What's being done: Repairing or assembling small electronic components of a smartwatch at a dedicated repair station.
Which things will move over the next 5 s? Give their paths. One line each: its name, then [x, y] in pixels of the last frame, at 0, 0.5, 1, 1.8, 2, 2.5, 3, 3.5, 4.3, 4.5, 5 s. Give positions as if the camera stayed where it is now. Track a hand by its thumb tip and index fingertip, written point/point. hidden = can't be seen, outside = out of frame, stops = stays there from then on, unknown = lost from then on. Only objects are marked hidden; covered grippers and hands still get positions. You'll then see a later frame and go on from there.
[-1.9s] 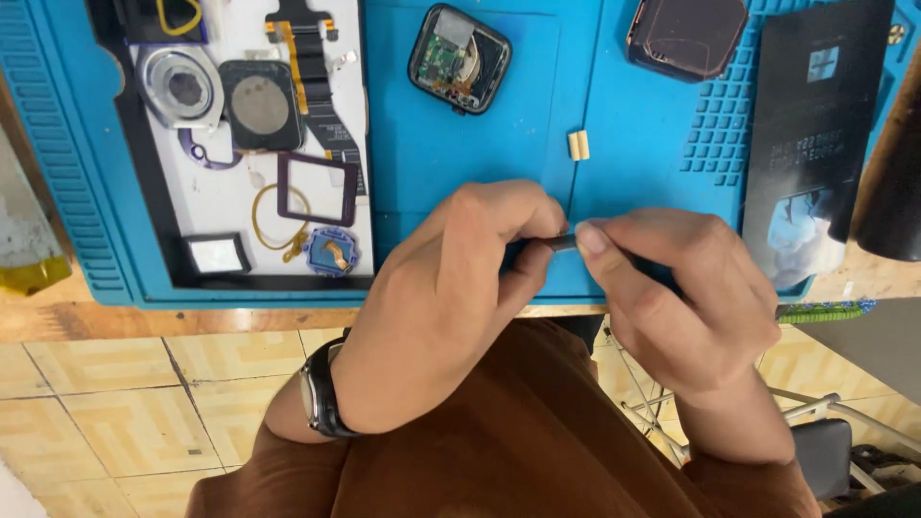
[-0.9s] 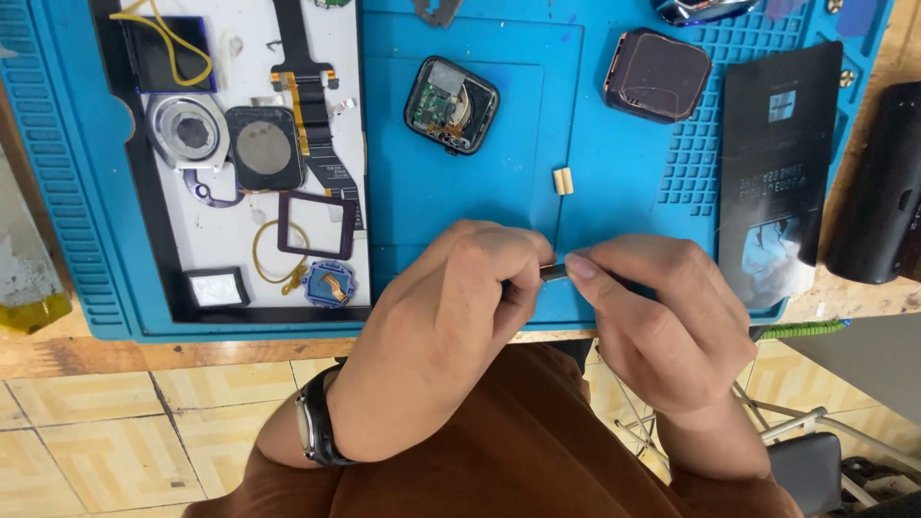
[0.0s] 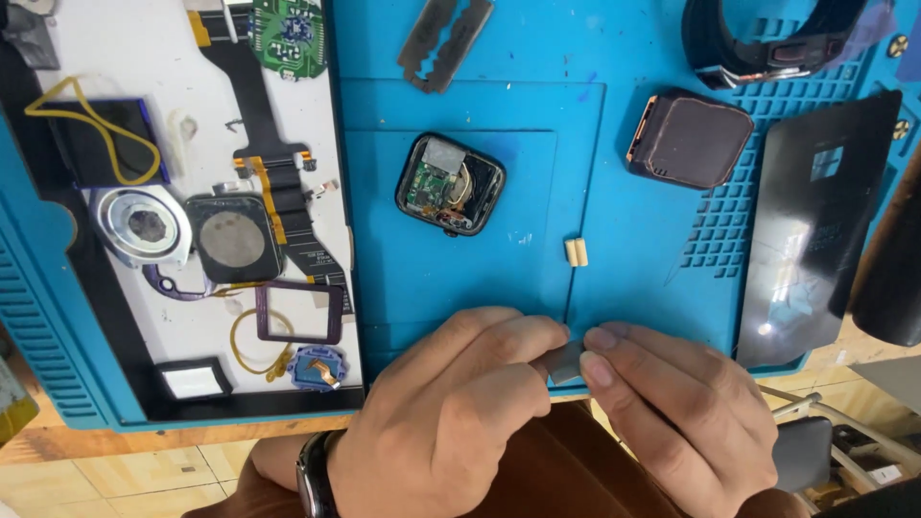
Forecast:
left hand: [552, 408]/[526, 397] [546, 388]/[527, 383] [565, 413]/[532, 369] [564, 426]/[541, 364] [543, 360]/[548, 355] [525, 358]/[534, 395] [532, 361]/[521, 405] [521, 369]/[513, 412] [522, 374]/[520, 417] [528, 376]/[516, 423] [517, 375]/[514, 419]
right hand: [593, 406]/[582, 366] [591, 394]/[580, 367] [591, 397]/[578, 361] [589, 373]/[584, 355] [597, 361]/[595, 349] [607, 358]/[592, 361] [607, 363]/[588, 364] [601, 406]/[579, 370] [598, 381]/[578, 358] [615, 399]/[583, 373] [600, 368]/[572, 358]

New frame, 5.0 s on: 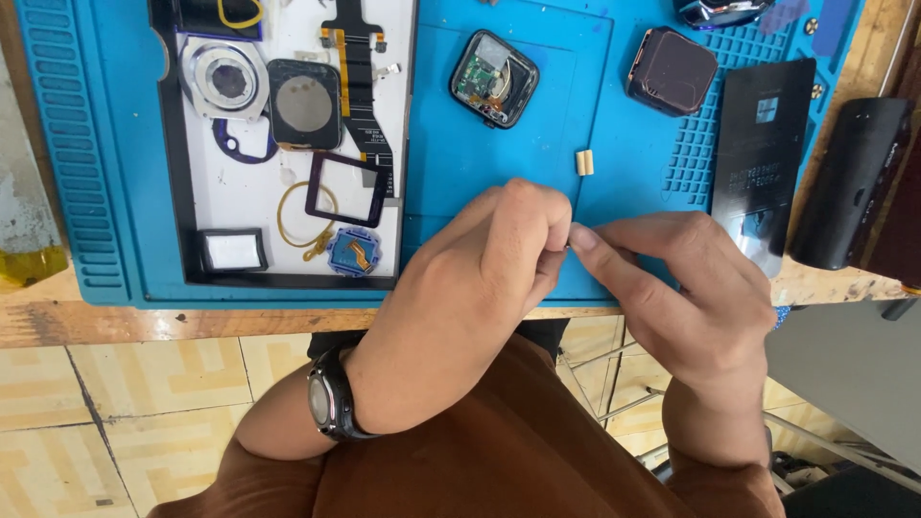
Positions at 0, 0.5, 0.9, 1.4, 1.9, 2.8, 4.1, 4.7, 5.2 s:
right hand: [601, 248]/[579, 236] [588, 247]/[580, 240] [590, 244]/[579, 243] [580, 249]/[578, 244] [585, 251]/[574, 240] stops

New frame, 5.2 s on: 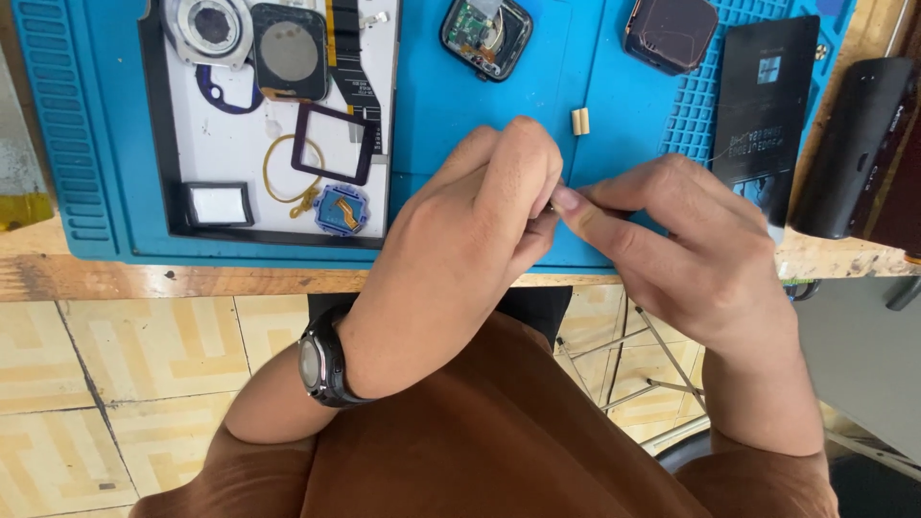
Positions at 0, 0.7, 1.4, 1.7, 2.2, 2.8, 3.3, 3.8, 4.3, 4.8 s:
single-edge razor blade: [553, 207] hidden hidden hidden [593, 206] [590, 200] [579, 205] [582, 211] [601, 205] [623, 197]
small pale wooden piece: hidden hidden hidden hidden hidden [599, 188] [600, 176] [599, 186] [598, 196] [597, 206]
left hand: [539, 200]/[530, 209] [528, 206]/[533, 207] [547, 200]/[528, 211] [536, 206]/[528, 219] [578, 223]/[598, 191] [577, 203]/[587, 193] [581, 207]/[597, 150] [580, 187]/[595, 137] [565, 164]/[588, 133] [601, 243]/[577, 216]
right hand: [580, 212]/[568, 203] [579, 216]/[573, 208] [573, 215]/[564, 211] [574, 217]/[558, 202] [613, 209]/[604, 204] [607, 210]/[598, 193] [609, 228]/[597, 200] [607, 221]/[594, 202] [603, 196]/[590, 197] [653, 198]/[634, 184]

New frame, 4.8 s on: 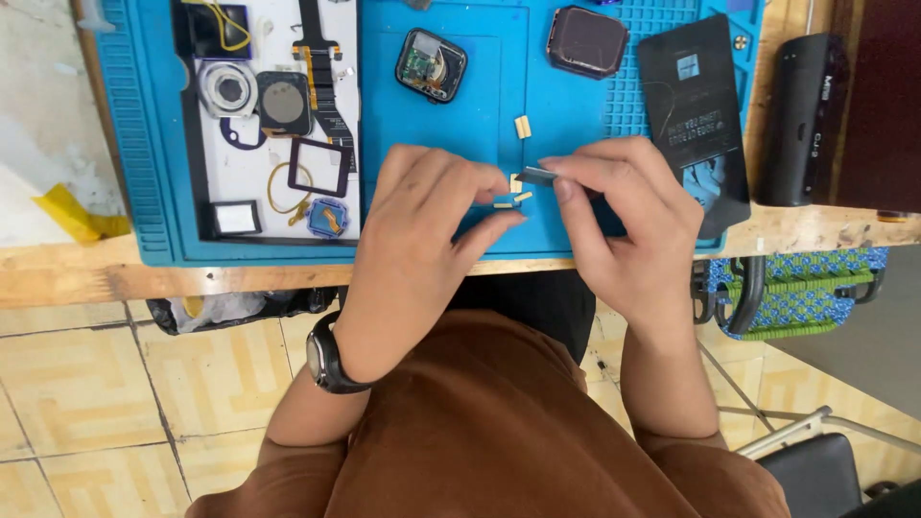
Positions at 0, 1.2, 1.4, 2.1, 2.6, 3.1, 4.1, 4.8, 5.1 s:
single-edge razor blade: [538, 176] [610, 197] [601, 198] hidden hidden hidden [577, 189] [581, 247] [511, 206]
small pale wooden piece: [515, 184] [544, 221] [550, 228] [525, 218] [478, 200] [457, 169] stops
small pale wooden piece: [522, 127] [522, 127] [522, 127] [522, 127] [523, 135] [523, 143] [512, 213] [503, 213] [504, 210]
left hand: [528, 217]/[500, 194] [548, 219]/[542, 222] [542, 253]/[544, 261] [219, 300]/[224, 301] [239, 294]/[247, 288] [271, 327]/[258, 306] [515, 245]/[518, 237] [500, 229]/[503, 204] [490, 210]/[491, 190]
right hand: [562, 172]/[546, 163] [634, 184]/[624, 166] [629, 188]/[609, 177] [534, 218]/[530, 217] [487, 211]/[491, 220] [530, 176]/[532, 162] [604, 198]/[601, 186] [588, 242]/[583, 239] [528, 214]/[520, 202]

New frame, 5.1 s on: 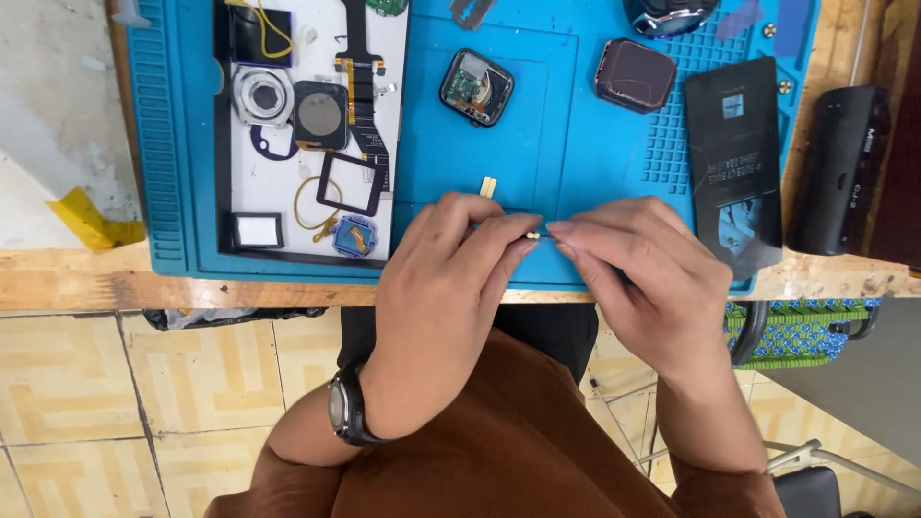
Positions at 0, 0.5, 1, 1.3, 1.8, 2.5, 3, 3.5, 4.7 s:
single-edge razor blade: [550, 236] [539, 219] stops
small pale wooden piece: [532, 235] [533, 216] [536, 208] [538, 206] [539, 205] [542, 200] [541, 200] [544, 199] hidden
left hand: [527, 238]/[529, 218] [522, 208]/[532, 196] [530, 204]/[532, 191] [532, 201]/[535, 189] [530, 201]/[536, 189] [510, 199]/[538, 186] [505, 198]/[537, 184] [512, 195]/[540, 186] [519, 193]/[522, 157]
right hand: [566, 246]/[559, 233] [565, 236]/[553, 216] [561, 233]/[552, 213] [566, 230]/[554, 211] [566, 226]/[556, 213] [564, 234]/[560, 216] [566, 241]/[564, 213] [568, 230]/[562, 213] [563, 231]/[559, 215]

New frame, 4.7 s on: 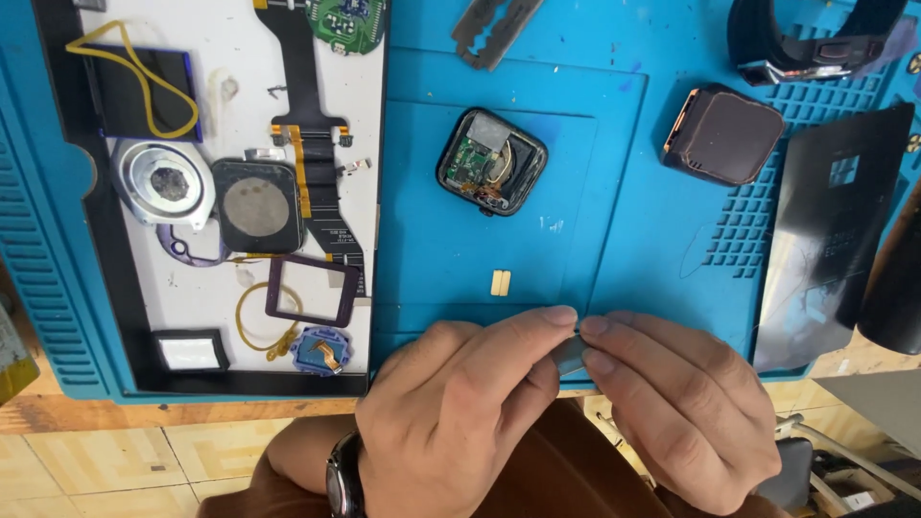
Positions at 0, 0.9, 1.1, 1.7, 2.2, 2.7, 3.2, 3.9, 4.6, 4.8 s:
single-edge razor blade: [570, 355] [571, 359] [574, 360] [597, 377] stops
small pale wooden piece: hidden [573, 351] [575, 355] hidden hidden hidden hidden hidden [582, 374] [584, 371]
left hand: [540, 331]/[551, 311] [544, 344]/[560, 337] [566, 357]/[572, 344] [577, 371]/[586, 373] [572, 365]/[584, 373] [564, 357]/[580, 367] [565, 356]/[579, 367] [573, 379]/[584, 388] [561, 372]/[581, 382] [557, 369]/[581, 375]
right hand: [597, 386]/[592, 357] [606, 374]/[596, 359] [609, 363]/[598, 359] [647, 372]/[606, 364] [655, 359]/[606, 360] [653, 354]/[609, 362] [648, 344]/[607, 366] [618, 369]/[609, 381] [606, 362]/[605, 383] [619, 367]/[609, 383]

